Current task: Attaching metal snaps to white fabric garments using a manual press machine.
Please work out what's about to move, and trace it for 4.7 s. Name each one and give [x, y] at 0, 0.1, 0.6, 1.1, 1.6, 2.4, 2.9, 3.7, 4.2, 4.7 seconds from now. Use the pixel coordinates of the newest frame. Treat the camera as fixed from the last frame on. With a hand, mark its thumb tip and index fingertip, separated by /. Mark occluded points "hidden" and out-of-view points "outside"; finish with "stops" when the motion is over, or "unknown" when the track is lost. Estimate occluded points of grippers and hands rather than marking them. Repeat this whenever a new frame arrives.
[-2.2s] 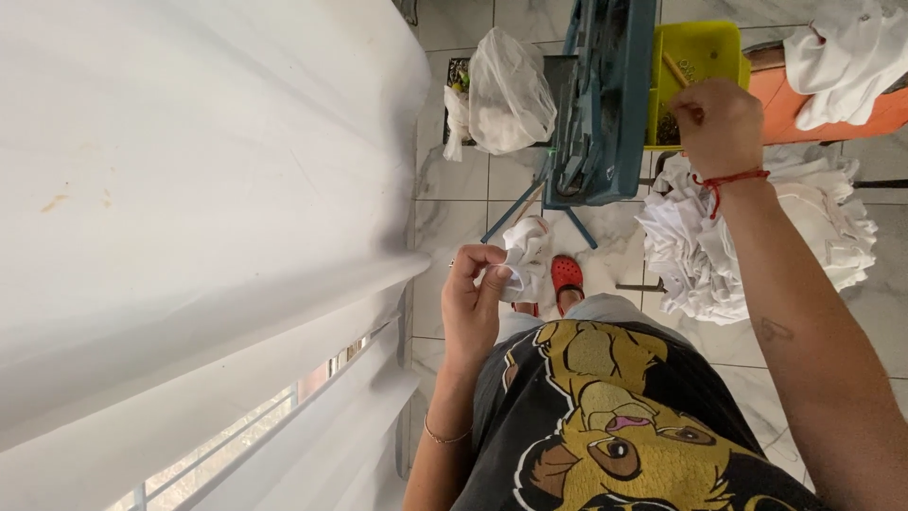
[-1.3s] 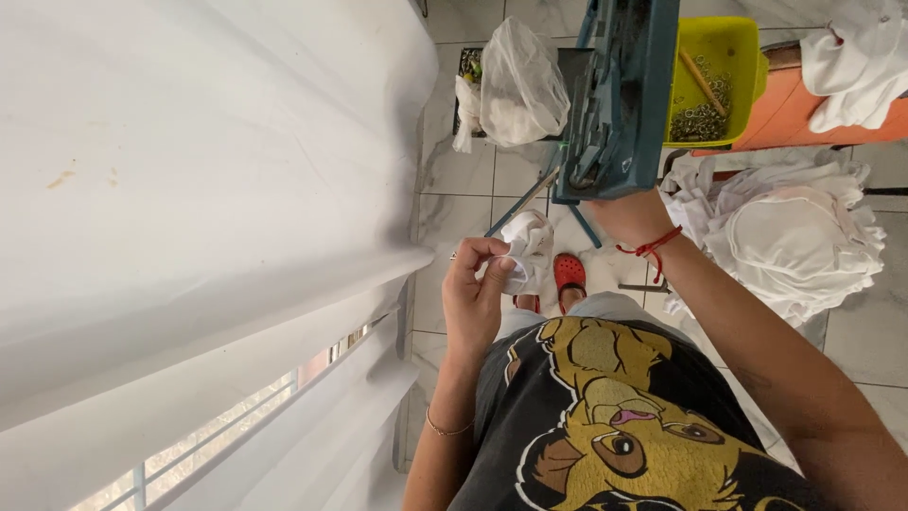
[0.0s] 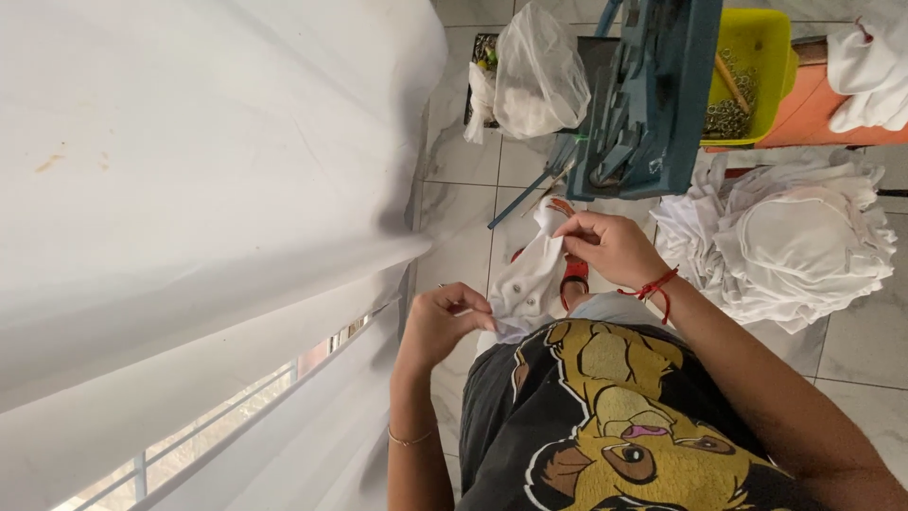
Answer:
white garment with orange print: [531, 277] [516, 273] [499, 259] [560, 268] [585, 220] [572, 213] [573, 210] [591, 230] [607, 239] [578, 248]
left hand: [505, 327]/[491, 310] [475, 303]/[464, 296] [462, 238]/[451, 224] [550, 251]/[548, 250] [571, 216]/[570, 212] [567, 187]/[565, 193] [567, 186]/[561, 190] [579, 226]/[577, 227] [579, 239]/[584, 248] [567, 239]/[567, 245]
right hand: [569, 241]/[555, 237] [554, 246]/[543, 241] [531, 253]/[525, 259] [563, 257]/[562, 253] [589, 225]/[594, 216] [582, 167]/[600, 177] [583, 176]/[604, 197] [684, 112]/[678, 116] [673, 100]/[674, 117] [608, 173]/[614, 175]

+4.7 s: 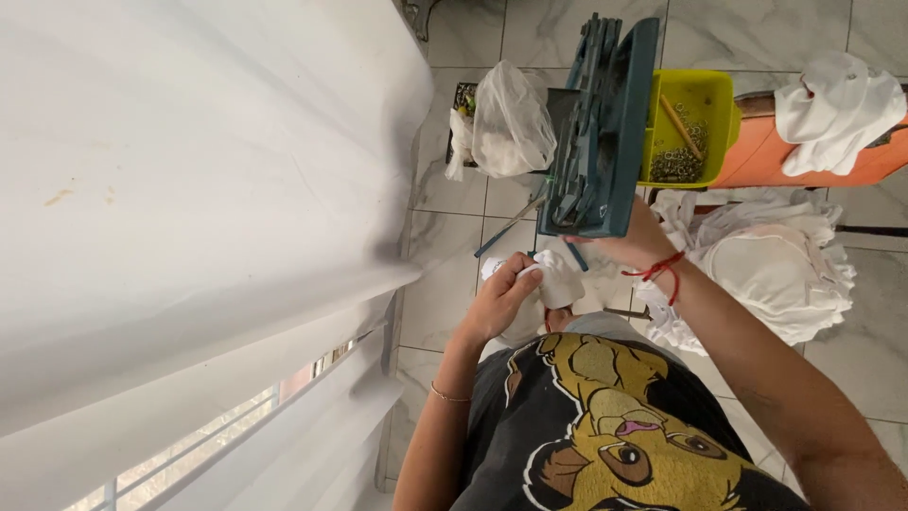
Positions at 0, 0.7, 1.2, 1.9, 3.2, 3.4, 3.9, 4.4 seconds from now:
white garment with orange print: [546, 281] [552, 267] [551, 268] [540, 278] [558, 301] [557, 297] [572, 292] [570, 266]
left hand: [537, 273]/[537, 279] [543, 269]/[545, 274] [537, 269]/[535, 278] [530, 270]/[532, 274] [512, 290]/[523, 287] [509, 281]/[524, 285] [551, 289]/[549, 278] [550, 253]/[547, 251]
right hand: [573, 214]/[579, 215] [670, 135]/[665, 130] [669, 137]/[666, 141] [600, 222]/[596, 229] [628, 316]/[628, 308] [621, 303]/[629, 302] [607, 290]/[603, 272] [565, 251]/[569, 240]

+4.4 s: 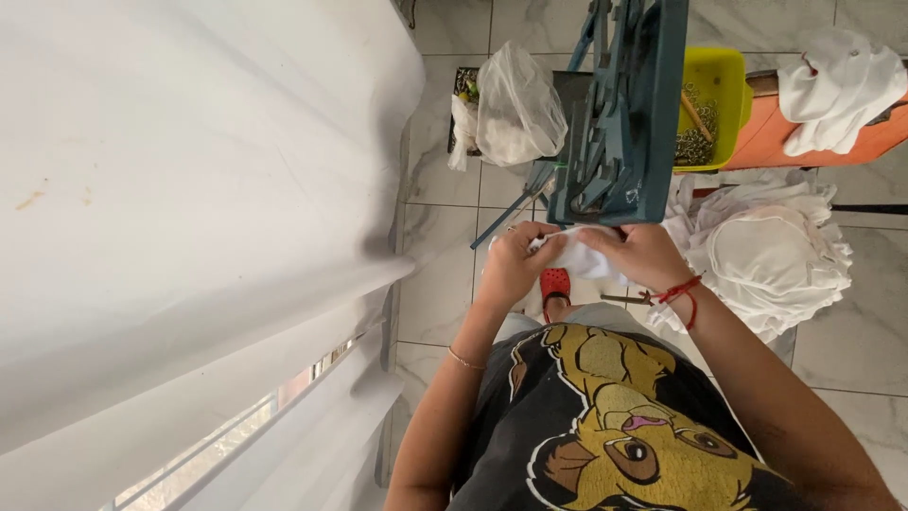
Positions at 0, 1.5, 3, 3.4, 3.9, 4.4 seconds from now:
white garment with orange print: [582, 253] [565, 234] [586, 261] [601, 253] [581, 252] [583, 258]
left hand: [561, 241]/[557, 238] [548, 213]/[544, 213] [587, 258]/[583, 251] [596, 255]/[592, 250] [589, 259]/[585, 251] [584, 262]/[583, 255]
right hand: [577, 238]/[579, 226] [560, 205]/[577, 224] [573, 201]/[567, 211] [618, 177]/[616, 173] [666, 126]/[669, 116] [643, 155]/[644, 145]

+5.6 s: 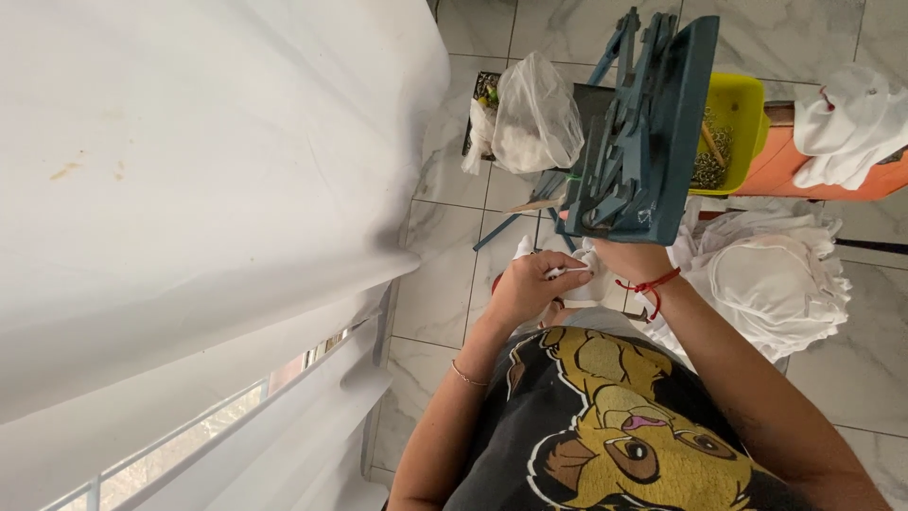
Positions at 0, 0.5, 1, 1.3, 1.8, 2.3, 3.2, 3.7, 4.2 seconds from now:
white garment with orange print: [576, 281] [566, 289] [571, 299] [582, 288] [570, 286] [572, 268] [568, 264] [569, 268] [587, 308]
left hand: [581, 282]/[583, 275] [561, 302]/[553, 290] [543, 325]/[528, 299] [549, 315]/[525, 310] [562, 277]/[561, 268] [555, 232]/[555, 236] [558, 229]/[550, 235] [561, 271]/[554, 230] [585, 294]/[588, 282]
right hand: [596, 234]/[602, 212] [598, 292]/[592, 284] [599, 296]/[597, 297] [615, 289]/[606, 266] [591, 274]/[585, 270] [577, 237]/[589, 222] [572, 230]/[585, 226] [583, 230]/[593, 232] [605, 306]/[602, 311]

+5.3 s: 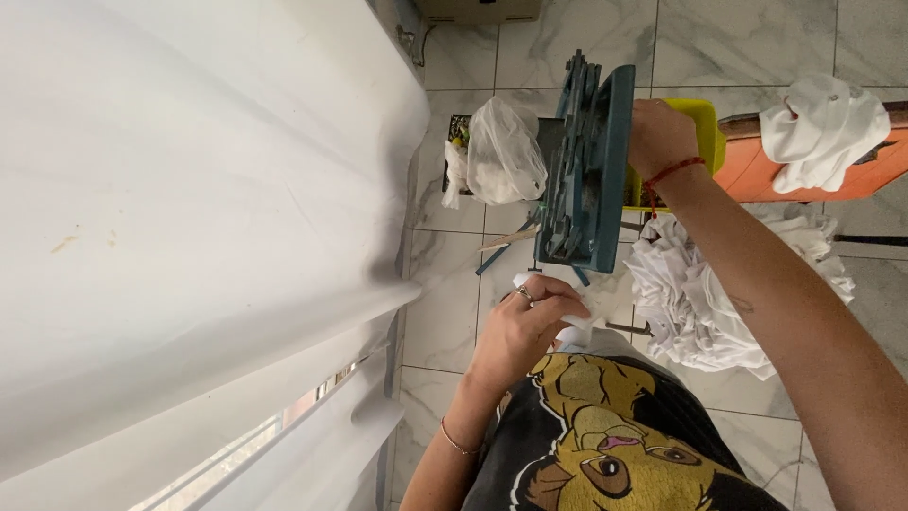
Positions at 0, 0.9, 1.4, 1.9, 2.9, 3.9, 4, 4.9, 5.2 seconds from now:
white garment with orange print: [579, 309] [546, 289] [569, 319] [562, 296] [557, 288] [549, 305] [545, 303] [524, 309] [507, 311]
left hand: [576, 314]/[586, 316] [569, 324]/[576, 321] [562, 323]/[571, 322] [556, 316]/[563, 309] [559, 314]/[561, 305] [544, 316]/[550, 310] [540, 319]/[546, 311] [529, 321]/[504, 305] [510, 315]/[495, 312]
right hand: [622, 125]/[627, 128] [626, 119]/[633, 134] [634, 125]/[642, 147] [583, 230]/[584, 210] [653, 178]/[660, 175] [584, 217]/[582, 217] [572, 224]/[572, 223] [533, 306]/[541, 315] [514, 318]/[515, 327]

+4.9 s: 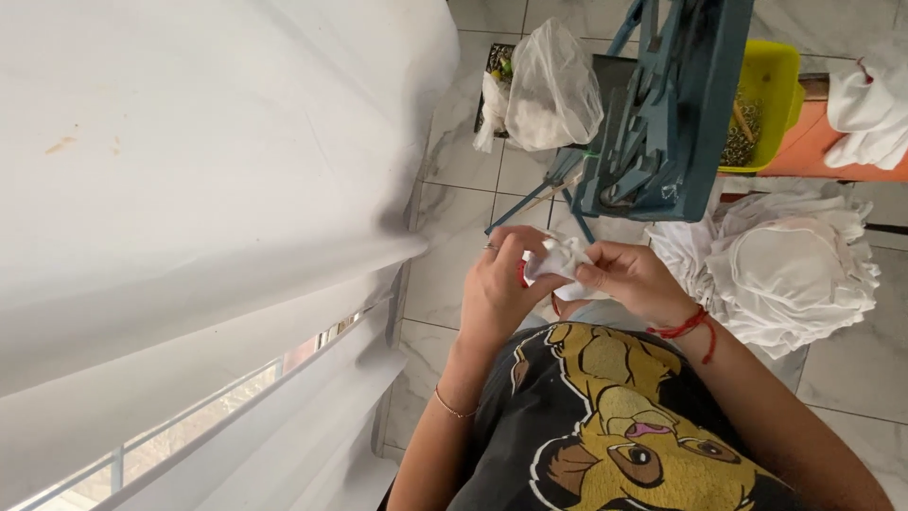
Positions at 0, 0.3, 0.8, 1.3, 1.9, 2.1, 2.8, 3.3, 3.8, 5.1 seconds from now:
white garment with orange print: [562, 265] [544, 266] [527, 250] [515, 243] [515, 257] [515, 258] [550, 257] [575, 269] [591, 234] [591, 230]
left hand: [566, 278]/[542, 259] [547, 270]/[529, 266] [529, 261]/[514, 272] [485, 258]/[473, 274] [481, 241]/[483, 256] [481, 237]/[490, 253] [537, 271]/[538, 263] [569, 268]/[566, 266] [580, 208]/[575, 210] [577, 202]/[574, 203]
right hand: [571, 263]/[577, 273] [552, 273]/[551, 283] [539, 268]/[526, 254] [518, 266]/[521, 258] [518, 263]/[517, 245] [528, 255]/[527, 246] [560, 260]/[553, 264] [591, 254]/[583, 258] [602, 199]/[608, 203] [592, 227]/[600, 247]

